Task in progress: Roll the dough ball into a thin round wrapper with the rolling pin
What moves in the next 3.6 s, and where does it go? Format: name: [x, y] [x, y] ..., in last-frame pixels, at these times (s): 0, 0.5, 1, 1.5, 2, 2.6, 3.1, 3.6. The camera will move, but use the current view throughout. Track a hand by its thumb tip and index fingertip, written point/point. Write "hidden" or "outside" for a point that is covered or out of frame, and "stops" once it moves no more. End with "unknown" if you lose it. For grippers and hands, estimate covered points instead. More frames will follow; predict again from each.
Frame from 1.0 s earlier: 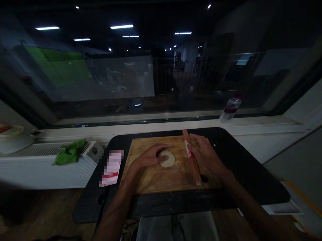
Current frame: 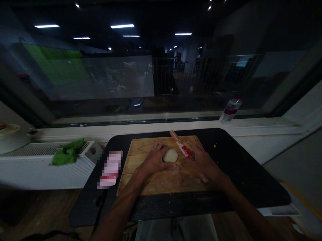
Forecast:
wooden rolling pin with red and white label: [187, 153] [168, 146] [168, 147] [168, 150] [169, 153] [169, 159] [169, 157] [169, 152]
left hand: [176, 166]/[173, 149] [152, 139]/[154, 140] [151, 143]/[153, 141] [153, 148]/[154, 145] [152, 151]/[153, 151] [154, 155]/[154, 152] [154, 150]/[153, 144] [153, 145]/[153, 140]
right hand: [185, 156]/[182, 141] [175, 149]/[167, 144] [176, 142]/[173, 141] [178, 146]/[174, 143] [179, 149]/[178, 145] [182, 156]/[180, 147] [180, 151]/[178, 144] [179, 144]/[176, 135]

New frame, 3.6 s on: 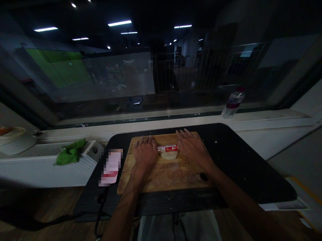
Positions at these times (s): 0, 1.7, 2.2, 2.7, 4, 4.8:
wooden rolling pin with red and white label: [169, 149] [168, 143] [167, 144] [168, 144] [170, 149] [171, 155]
left hand: [153, 142]/[152, 137] [156, 137]/[155, 131] [155, 135]/[153, 130] [154, 136]/[154, 131] [156, 144]/[155, 140] [156, 148]/[157, 142]
right hand: [179, 140]/[176, 132] [178, 135]/[176, 126] [179, 135]/[176, 126] [179, 135]/[175, 127] [183, 145]/[179, 141] [184, 150]/[184, 141]

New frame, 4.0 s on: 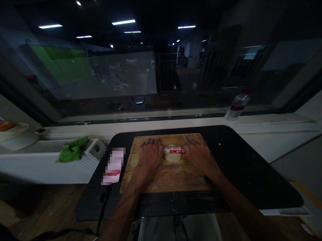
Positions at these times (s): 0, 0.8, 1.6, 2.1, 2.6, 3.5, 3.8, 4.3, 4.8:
wooden rolling pin with red and white label: [173, 150] [174, 156] [173, 147] [173, 149] [172, 151] [173, 158] [173, 158] [173, 155] [173, 150]
left hand: [159, 144]/[158, 141] [159, 149]/[160, 143] [158, 137]/[157, 133] [155, 143]/[157, 137] [155, 143]/[157, 142] [158, 154]/[159, 153] [158, 153]/[160, 152] [157, 148]/[158, 142] [156, 141]/[156, 136]
right hand: [186, 147]/[182, 142] [187, 152]/[187, 143] [184, 140]/[182, 132] [186, 142]/[181, 130] [184, 142]/[183, 132] [188, 151]/[185, 146] [188, 150]/[186, 146] [187, 148]/[182, 144] [184, 139]/[183, 132]

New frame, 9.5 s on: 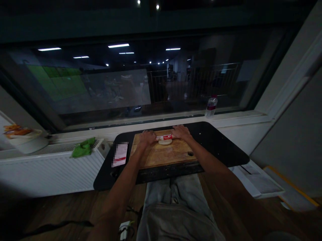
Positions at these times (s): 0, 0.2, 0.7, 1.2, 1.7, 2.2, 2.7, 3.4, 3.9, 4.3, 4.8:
wooden rolling pin with red and white label: [165, 137] [165, 138] [165, 139] [165, 139] [165, 139] [166, 138] [166, 139] [166, 142] [166, 142] stops
right hand: [171, 130]/[172, 129] [172, 131]/[173, 131] [174, 133]/[175, 133] [174, 133]/[175, 134] [173, 132]/[174, 134] [172, 131]/[174, 132] [173, 132]/[174, 132] [175, 134]/[175, 136] [175, 136]/[176, 139] [176, 137]/[177, 140] [176, 140]/[177, 141]

